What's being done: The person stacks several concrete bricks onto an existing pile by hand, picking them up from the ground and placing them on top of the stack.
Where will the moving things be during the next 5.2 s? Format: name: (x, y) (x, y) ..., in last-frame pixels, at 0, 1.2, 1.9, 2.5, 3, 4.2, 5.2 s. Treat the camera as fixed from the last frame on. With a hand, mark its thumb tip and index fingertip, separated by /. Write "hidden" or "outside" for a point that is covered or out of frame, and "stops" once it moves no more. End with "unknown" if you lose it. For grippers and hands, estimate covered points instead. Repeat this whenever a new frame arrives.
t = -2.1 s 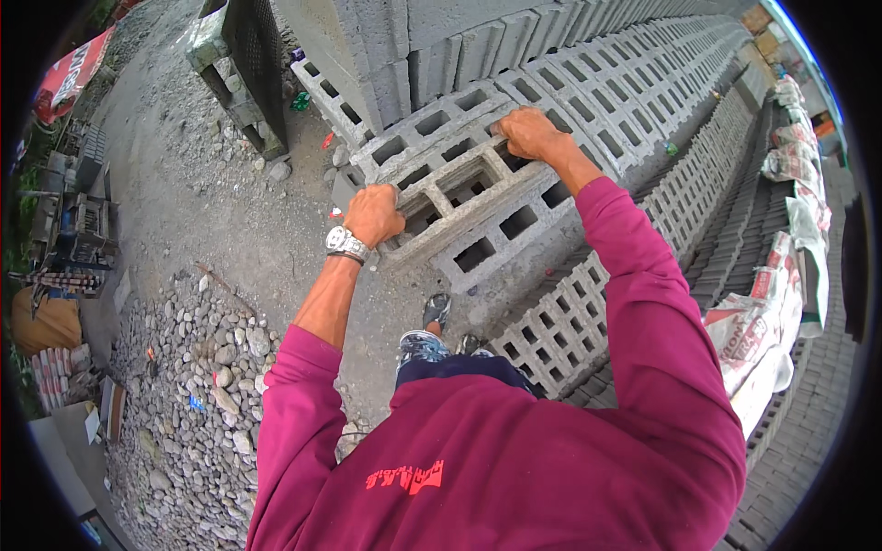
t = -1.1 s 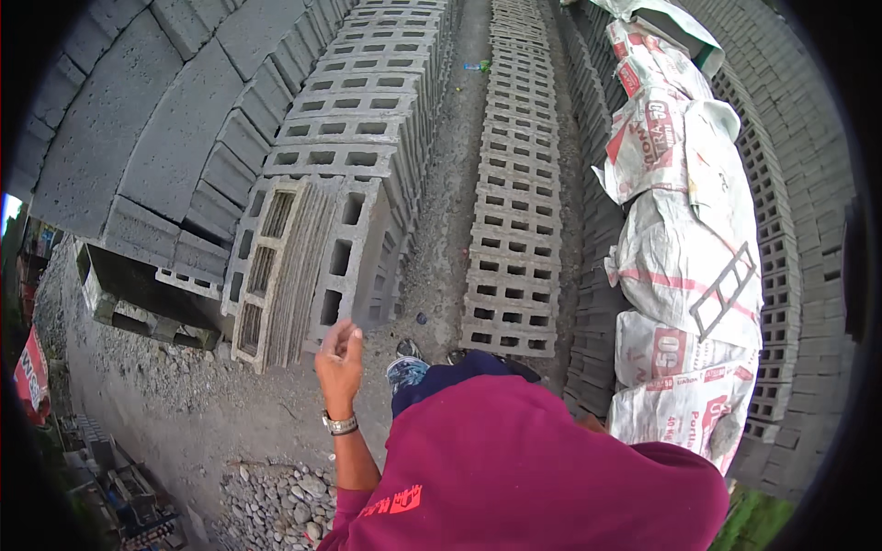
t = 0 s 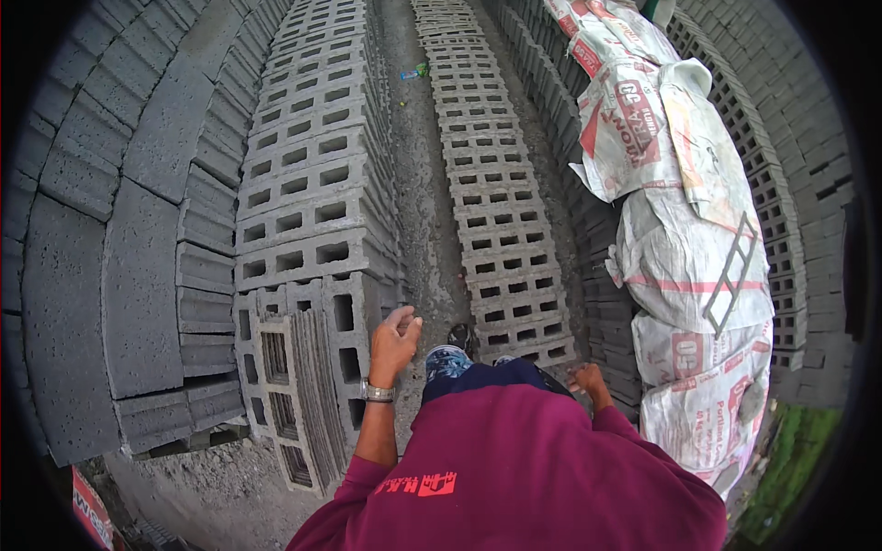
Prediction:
left hand: (419, 321)/(410, 309) (428, 408)/(416, 398) (368, 285)/(354, 277) (384, 259)/(344, 243) (377, 257)/(340, 264) (402, 27)/(401, 34) (423, 50)/(415, 55)
right hand: (574, 372)/(569, 374) (584, 381)/(583, 381) (530, 279)/(531, 282) (579, 181)/(581, 190) (579, 128)/(582, 137) outside (443, 17)/(445, 23)

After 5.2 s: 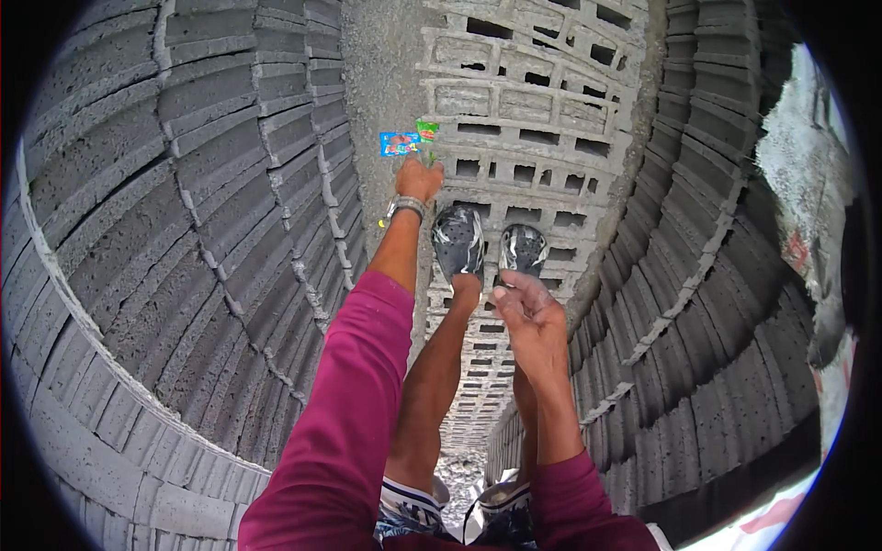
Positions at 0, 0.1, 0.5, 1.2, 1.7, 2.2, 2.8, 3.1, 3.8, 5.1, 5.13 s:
bundle of gray ladder-shaped block frames: (513, 168) (513, 172) (520, 144) (533, 60) (560, 81) (391, 87) (220, 66) (302, 112) (442, 119) (379, 43) (359, 45)
left hand: (435, 162)/(414, 157) (442, 155)/(423, 152) (449, 106)/(429, 107) outside (488, 136)/(483, 123) (469, 170)/(445, 154) (148, 197)/(153, 204) (270, 191)/(253, 216) (468, 176)/(450, 202) (396, 221)/(403, 227) (386, 231)/(392, 237)
right hand: (498, 293)/(499, 283) (495, 278)/(492, 268) (507, 255)/(506, 245) (541, 221)/(543, 204) (571, 234)/(562, 226) (537, 144)/(524, 148) outside outside outside unknown

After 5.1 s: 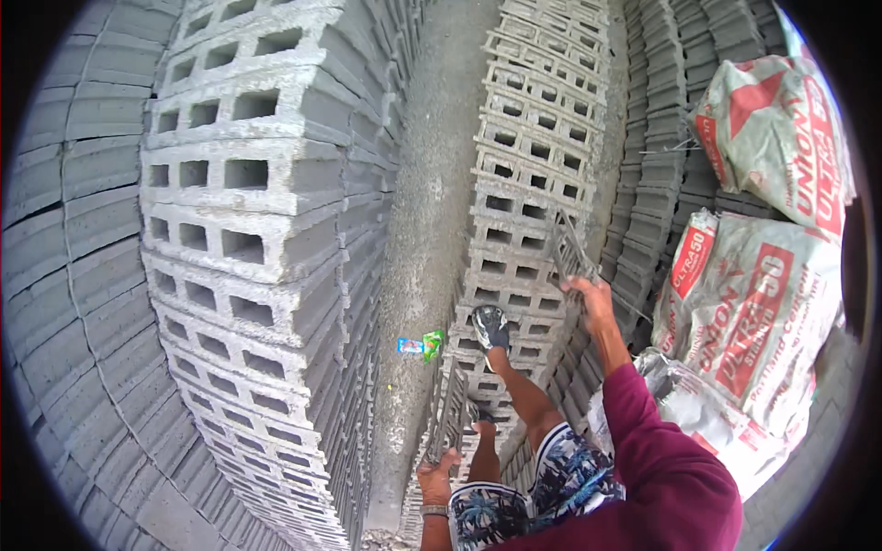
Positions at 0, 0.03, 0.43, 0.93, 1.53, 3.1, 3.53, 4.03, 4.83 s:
bundle of gray ladder-shaped block frames: (449, 410) (445, 411) (421, 460) (409, 550) (421, 528) outside (418, 527) outside outside
bundle of gray ladder-shaped block frames: (572, 252) (576, 257) (577, 332) (617, 354) (726, 233) (679, 271) (544, 329) (449, 503) outside
left hand: (453, 454)/(453, 453) (450, 455)/(450, 455) (415, 484)/(416, 485) outside (426, 513)/(430, 510) outside (420, 521)/(423, 516) outside outside
right hand: (566, 274)/(568, 275) (578, 283)/(577, 285) (597, 373)/(593, 373) (696, 350)/(689, 347) (608, 386)/(617, 369) (755, 313)/(755, 291) (514, 459)/(529, 445) (468, 540)/(475, 535) outside

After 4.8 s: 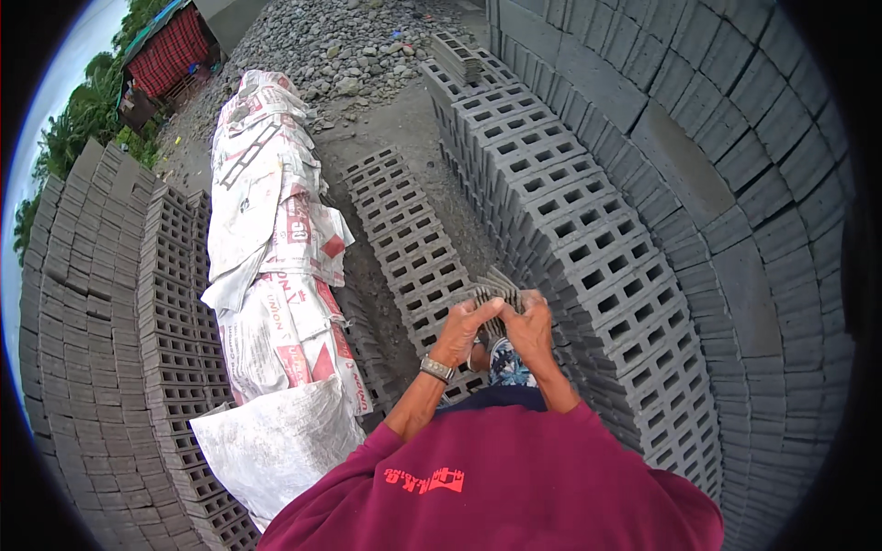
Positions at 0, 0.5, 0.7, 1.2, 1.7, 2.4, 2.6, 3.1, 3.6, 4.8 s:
bundle of gray ladder-shaped block frames: (485, 299) (421, 188) (415, 165) (428, 102) (416, 82) (417, 76) (432, 62) (457, 44) (457, 56) (463, 55)
bundle of gray ladder-shaped block frames: (503, 291) (429, 185) (424, 162) (431, 99) (419, 81) (417, 78) (430, 64) (456, 46) (456, 57) (461, 58)
left hand: (497, 298)/(497, 305) (430, 174)/(431, 179) (412, 134)/(415, 142) (400, 31)/(412, 53) (405, 19)/(413, 35) (396, 41)/(397, 52) (412, 38)/(414, 44) (443, 25)/(445, 30) (444, 42)/(442, 43) (367, 98)/(362, 101)
right hand: (502, 304)/(515, 300) (437, 187)/(436, 187) (450, 153)/(446, 165) (435, 144)/(433, 153) (413, 112)/(412, 118) (431, 96)/(437, 105) (444, 73)/(447, 79) (462, 46)/(466, 51) (454, 61)/(463, 62) (354, 204)/(356, 215)

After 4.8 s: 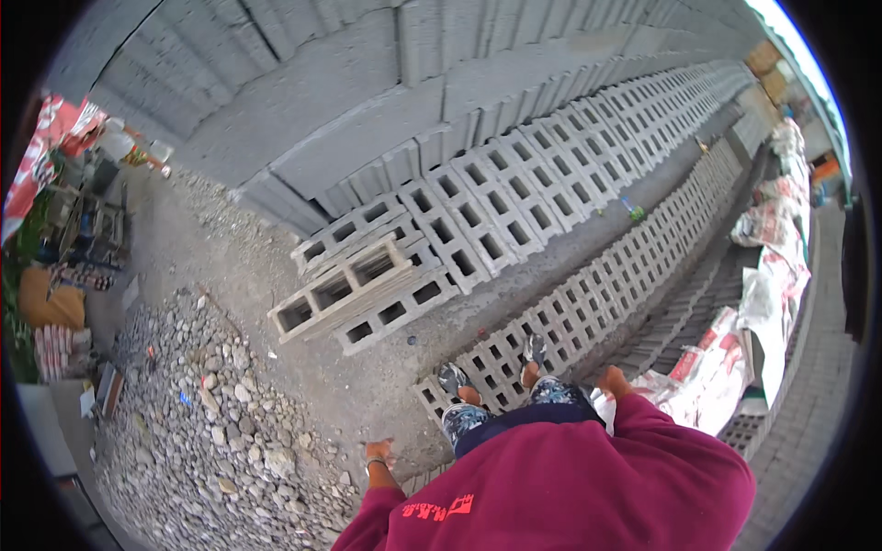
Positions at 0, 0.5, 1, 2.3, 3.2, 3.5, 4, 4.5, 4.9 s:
left hand: (391, 438)/(389, 445) (441, 326)/(438, 332) (556, 264)/(548, 270) (667, 170)/(661, 173) (705, 132)/(701, 135) (702, 150)/(698, 152) (677, 165)/(672, 161) stops
right hand: (597, 382)/(603, 376) (614, 354)/(611, 358) (678, 321)/(671, 326) (736, 218)/(733, 222) (744, 185)/(740, 190) (729, 178)/(726, 182) (702, 167)/(699, 170) (708, 164)/(705, 166) (711, 163)/(707, 166)

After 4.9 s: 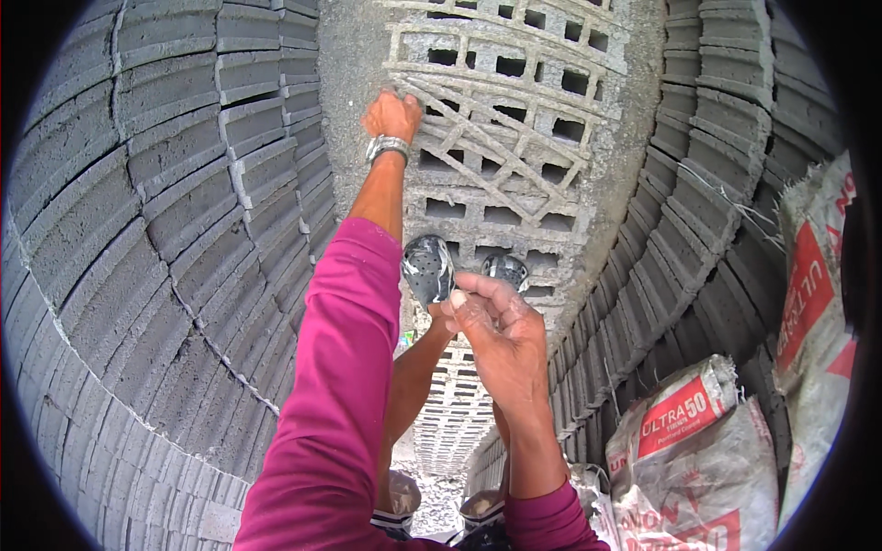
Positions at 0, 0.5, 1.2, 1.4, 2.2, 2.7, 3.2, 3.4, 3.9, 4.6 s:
bundle of gray ladder-shaped block frames: (489, 152) (476, 110) (305, 258) (294, 238) (404, 248) (389, 203) (384, 207) (402, 204) (409, 193) (400, 184)
bundle of gray ladder-shaped block frames: hidden (501, 4) (501, 4) (501, 4) (515, 2) outside outside outside outside outside
left hand: (412, 100)/(391, 96) (389, 67)/(372, 60) (345, 316)/(344, 309) (296, 306)/(301, 304) (385, 321)/(384, 324) (357, 275)/(361, 282) (364, 276)/(361, 281) (380, 264)/(374, 268) (381, 252)/(382, 262) (384, 233)/(385, 243)
right hand: (455, 301)/(459, 282) (455, 276)/(462, 254) (513, 95)/(513, 110) (423, 21)/(435, 27) outside outside outside outside outside outside

